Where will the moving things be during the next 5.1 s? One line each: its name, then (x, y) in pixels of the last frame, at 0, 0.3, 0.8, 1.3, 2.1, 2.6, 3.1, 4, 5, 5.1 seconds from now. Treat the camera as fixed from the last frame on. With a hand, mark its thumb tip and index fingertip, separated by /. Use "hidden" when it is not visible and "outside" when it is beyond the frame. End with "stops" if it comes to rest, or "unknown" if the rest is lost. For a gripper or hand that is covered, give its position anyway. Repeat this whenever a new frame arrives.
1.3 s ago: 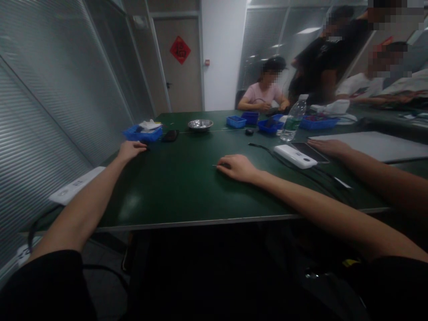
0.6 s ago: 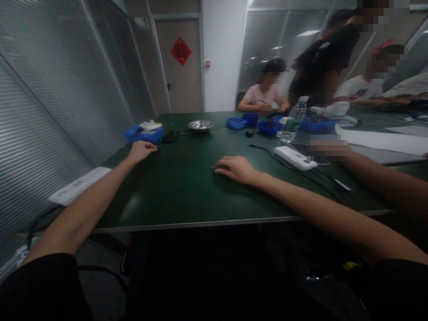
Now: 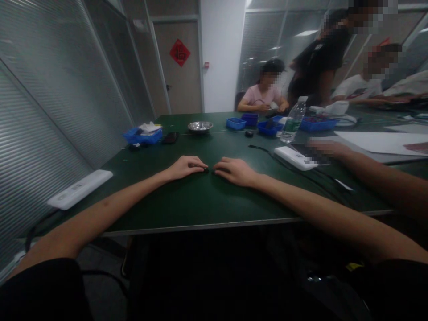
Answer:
small black part: (206, 170) (207, 171) (209, 172) (210, 173) (209, 172) (210, 171) (161, 151) hidden hidden hidden
small black part: hidden hidden hidden hidden hidden hidden hidden (156, 151) (209, 174) (210, 173)
left hand: (203, 171)/(208, 168) (204, 171)/(208, 169) (206, 174)/(211, 171) (206, 174)/(212, 171) (207, 174)/(213, 173) (206, 174)/(211, 172) (160, 152)/(162, 150) (154, 152)/(156, 151) (206, 175)/(210, 173) (206, 175)/(210, 173)

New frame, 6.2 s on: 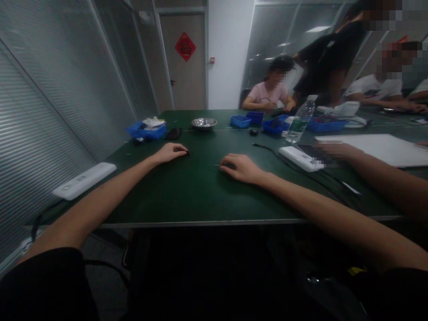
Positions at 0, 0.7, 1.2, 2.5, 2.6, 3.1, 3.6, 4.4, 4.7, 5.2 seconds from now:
small black part: (187, 152) (159, 146) hidden hidden hidden hidden hidden hidden hidden hidden
small black part: hidden hidden (160, 146) (212, 169) stops
left hand: (186, 154)/(188, 152) (159, 146)/(159, 144) (160, 147)/(160, 146) (209, 170)/(213, 168) (210, 171)/(213, 168) (209, 170)/(213, 167) (210, 174)/(214, 168) (209, 173)/(212, 169) (210, 174)/(213, 169) (210, 172)/(216, 166)
right hand: (223, 169)/(222, 167) (222, 171)/(220, 169) (222, 172)/(220, 169) (220, 173)/(217, 169) (220, 173)/(216, 170) (216, 171)/(213, 169) (216, 169)/(214, 166) (220, 173)/(216, 170) (217, 173)/(213, 169) (222, 168)/(221, 167)

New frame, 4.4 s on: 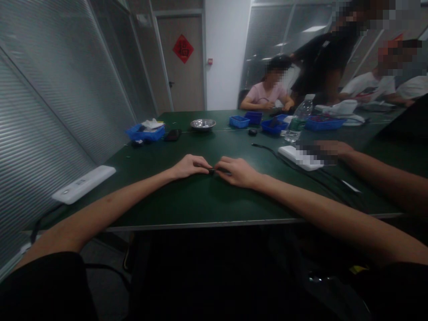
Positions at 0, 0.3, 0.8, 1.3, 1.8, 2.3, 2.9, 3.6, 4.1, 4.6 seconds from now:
small black part: (211, 171) (211, 172) (213, 170) (211, 167) (209, 165) (162, 150) hidden hidden hidden hidden
left hand: (208, 174)/(212, 169) (209, 174)/(213, 170) (209, 173)/(215, 167) (210, 168)/(212, 164) (208, 167)/(210, 165) (161, 152)/(162, 149) (142, 152)/(145, 148) (140, 148)/(142, 146) stops
right hand: (219, 174)/(216, 171) (216, 173)/(212, 169) (222, 169)/(220, 167) (224, 166)/(223, 164) (224, 166)/(223, 165) (223, 167)/(223, 165) stops

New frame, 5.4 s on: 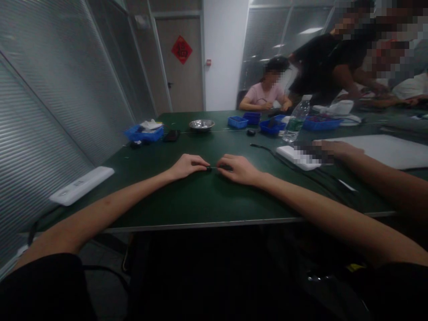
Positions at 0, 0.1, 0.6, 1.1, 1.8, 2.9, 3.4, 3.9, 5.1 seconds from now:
small black part: (209, 169) (208, 169) (209, 170) (212, 170) (179, 150) hidden hidden hidden hidden
left hand: (206, 169)/(210, 167) (206, 169)/(210, 167) (208, 170)/(211, 169) (210, 173)/(213, 170) (179, 152)/(179, 149) (207, 172)/(211, 168) (208, 172)/(212, 168) (210, 174)/(213, 171) (165, 150)/(165, 151)

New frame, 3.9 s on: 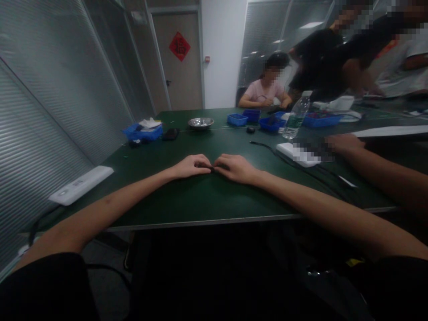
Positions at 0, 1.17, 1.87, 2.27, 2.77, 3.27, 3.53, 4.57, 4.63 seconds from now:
left hand: (210, 172)/(213, 169) (164, 149)/(165, 149) (205, 174)/(207, 170) (207, 175)/(208, 171) (207, 177)/(208, 174) (206, 176)/(207, 173) (207, 176)/(208, 173) (205, 174)/(207, 172) (201, 170)/(204, 168)

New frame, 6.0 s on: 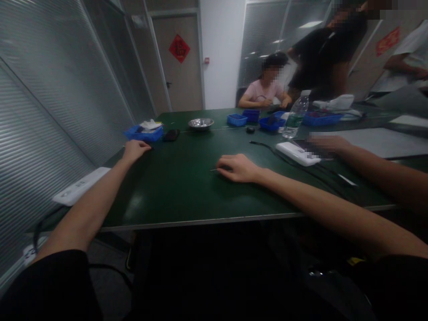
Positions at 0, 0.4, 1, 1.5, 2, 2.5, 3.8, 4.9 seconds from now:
small black part: hidden (159, 149) (207, 167) (209, 169) (211, 170) (210, 170) (189, 155) hidden
left hand: (151, 148)/(150, 149) (160, 150)/(161, 151) (205, 170)/(205, 169) (206, 171)/(208, 168) (208, 171)/(210, 169) (207, 172)/(211, 169) (187, 156)/(190, 154) (182, 156)/(183, 153)

